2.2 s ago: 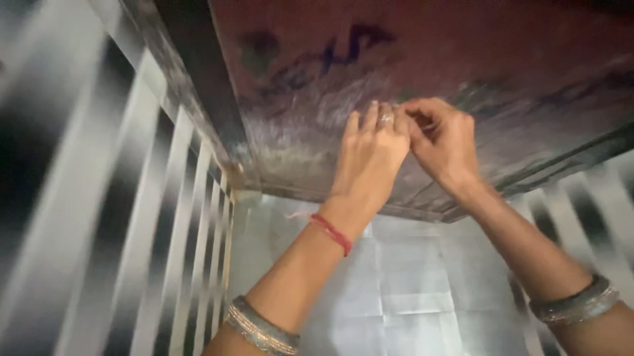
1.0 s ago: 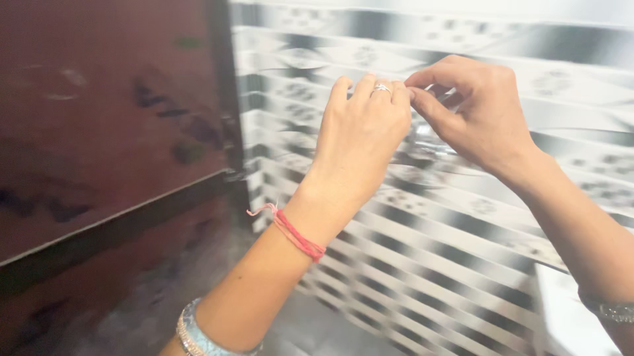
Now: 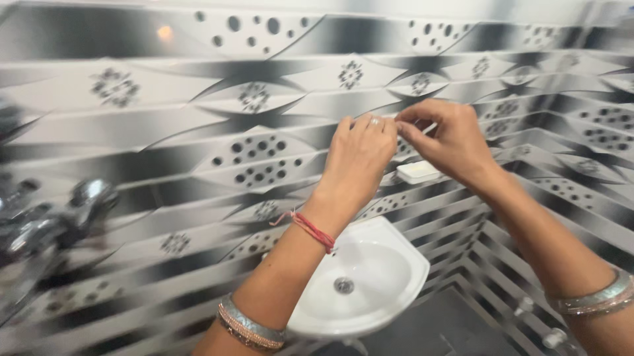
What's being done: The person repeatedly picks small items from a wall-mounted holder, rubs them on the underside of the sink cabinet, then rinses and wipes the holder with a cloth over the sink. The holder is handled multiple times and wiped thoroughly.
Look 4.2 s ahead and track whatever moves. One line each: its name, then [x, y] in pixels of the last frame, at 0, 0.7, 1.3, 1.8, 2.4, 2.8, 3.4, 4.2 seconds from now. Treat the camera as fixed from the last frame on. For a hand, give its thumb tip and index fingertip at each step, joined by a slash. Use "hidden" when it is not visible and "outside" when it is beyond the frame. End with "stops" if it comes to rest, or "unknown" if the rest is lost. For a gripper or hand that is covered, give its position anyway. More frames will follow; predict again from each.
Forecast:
white slotted soap dish: [418, 172] [418, 172] [420, 175] [424, 168] [419, 164] [393, 196] [372, 269] [358, 274]
left hand: [374, 150]/[388, 129] [400, 150]/[407, 141] [411, 180]/[400, 179] [417, 176]/[404, 172] [410, 177]/[398, 171] [383, 212]/[368, 202] [364, 286]/[351, 278] [352, 289]/[344, 281]
right hand: [400, 125]/[398, 117] [441, 137]/[441, 141] [432, 176]/[433, 186] [434, 171]/[431, 177] [429, 168]/[425, 172] [404, 202]/[400, 205] [381, 273]/[379, 276] [365, 277]/[372, 279]

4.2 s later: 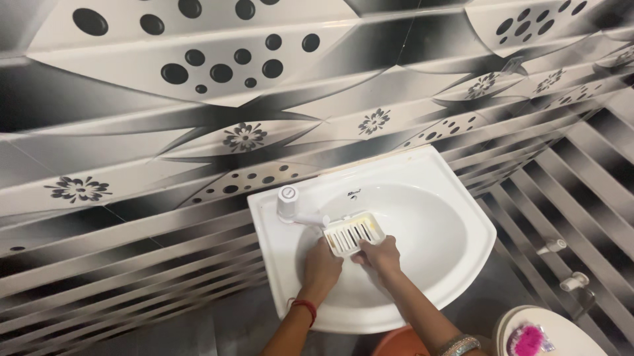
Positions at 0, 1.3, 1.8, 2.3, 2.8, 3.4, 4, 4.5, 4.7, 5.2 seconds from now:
white slotted soap dish: [354, 234] [365, 227] [362, 242] [381, 295] stops
small yellow soap sliver: hidden hidden [361, 210] [331, 155] outside hidden hidden hidden outside outside
left hand: [341, 258]/[331, 243] [337, 250]/[337, 240] [347, 237]/[345, 225] [322, 184]/[320, 155] outside unknown
right hand: [363, 241]/[372, 243] [345, 235]/[344, 235] [367, 216]/[365, 214] [348, 167]/[345, 162] outside unknown

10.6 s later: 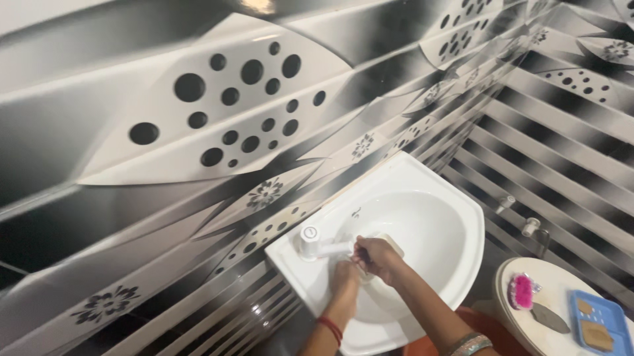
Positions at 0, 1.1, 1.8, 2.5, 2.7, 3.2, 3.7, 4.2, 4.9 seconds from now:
white slotted soap dish: [381, 254] [368, 263] [366, 243] [370, 249] [370, 249] [367, 248] [358, 241] [363, 235] [371, 230]
left hand: [356, 259]/[362, 264] [354, 257]/[344, 255] [352, 253]/[352, 252] [349, 253]/[351, 244] [349, 247]/[343, 230] [367, 246]/[347, 229] [354, 252]/[348, 245] [353, 244]/[357, 252] [350, 242]/[348, 246]
right hand: [360, 237]/[354, 249] [378, 248]/[378, 233] [380, 243]/[374, 240] [380, 247]/[400, 233] [390, 242]/[390, 239] [380, 262]/[381, 260] [369, 257]/[367, 250] [377, 241]/[379, 243] [380, 245]/[378, 238]

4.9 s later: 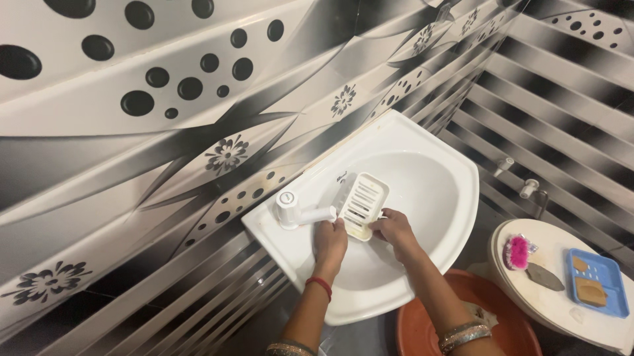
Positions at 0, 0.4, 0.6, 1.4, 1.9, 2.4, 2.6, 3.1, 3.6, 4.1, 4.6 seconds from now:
white slotted soap dish: [363, 206] [357, 209] [354, 213] [381, 246] stops
beige cloth: [479, 315] [479, 315] [479, 315] [479, 315] [479, 315] [479, 315] [468, 313] [482, 304] [612, 254] [630, 215] [449, 270]
white tap knob: [287, 203] [287, 203] [287, 203] [287, 203] [287, 203] [287, 203] [287, 203] [287, 203] [287, 203] [287, 203] [312, 230]
left hand: [339, 219]/[338, 223] [340, 229]/[337, 219] [336, 232]/[336, 224] [516, 225]/[518, 203] [548, 305]/[547, 289] [461, 339]/[461, 323] [455, 343]/[454, 325] [473, 315]/[472, 306] [603, 264]/[612, 238] [618, 153]/[616, 111] [333, 222]/[319, 217]
right hand: [371, 223]/[371, 215] [363, 227]/[367, 225] [360, 229]/[369, 225] [514, 204]/[507, 200] [541, 288]/[539, 287] [453, 341]/[452, 328] [447, 341]/[445, 334] [472, 308]/[478, 309] [614, 255]/[614, 245] [633, 153]/outside [402, 232]/[388, 228]

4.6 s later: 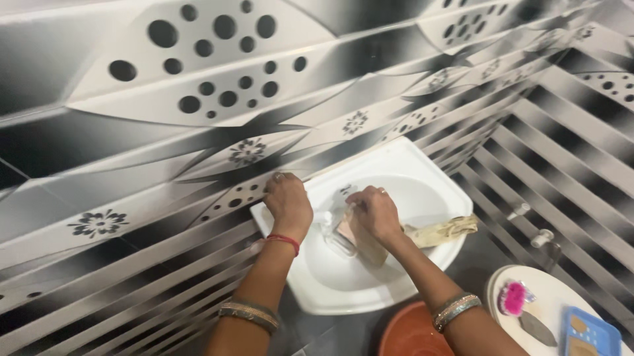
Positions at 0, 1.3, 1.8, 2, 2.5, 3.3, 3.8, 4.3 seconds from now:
white slotted soap dish: [342, 237] [354, 219] [369, 179] [373, 177] [366, 174] [367, 178] [365, 175] [377, 168]
beige cloth: [386, 235] [412, 212] [418, 197] [415, 188] [398, 198] [397, 198] [389, 201] [390, 196]
white tap knob: [281, 192] [314, 170] stops
left hand: [302, 191]/[292, 184] [358, 225]/[351, 229] [367, 184]/[358, 171] [353, 173]/[353, 171] [357, 163]/[361, 164] [349, 170]/[364, 167] [354, 167]/[370, 164] [380, 162]/[372, 153]
right hand: [361, 208]/[350, 203] [359, 201]/[357, 198] [373, 177]/[372, 170] [374, 187]/[364, 179] [365, 179]/[363, 173] [372, 169]/[386, 156] [375, 168]/[390, 156] [378, 168]/[390, 156]

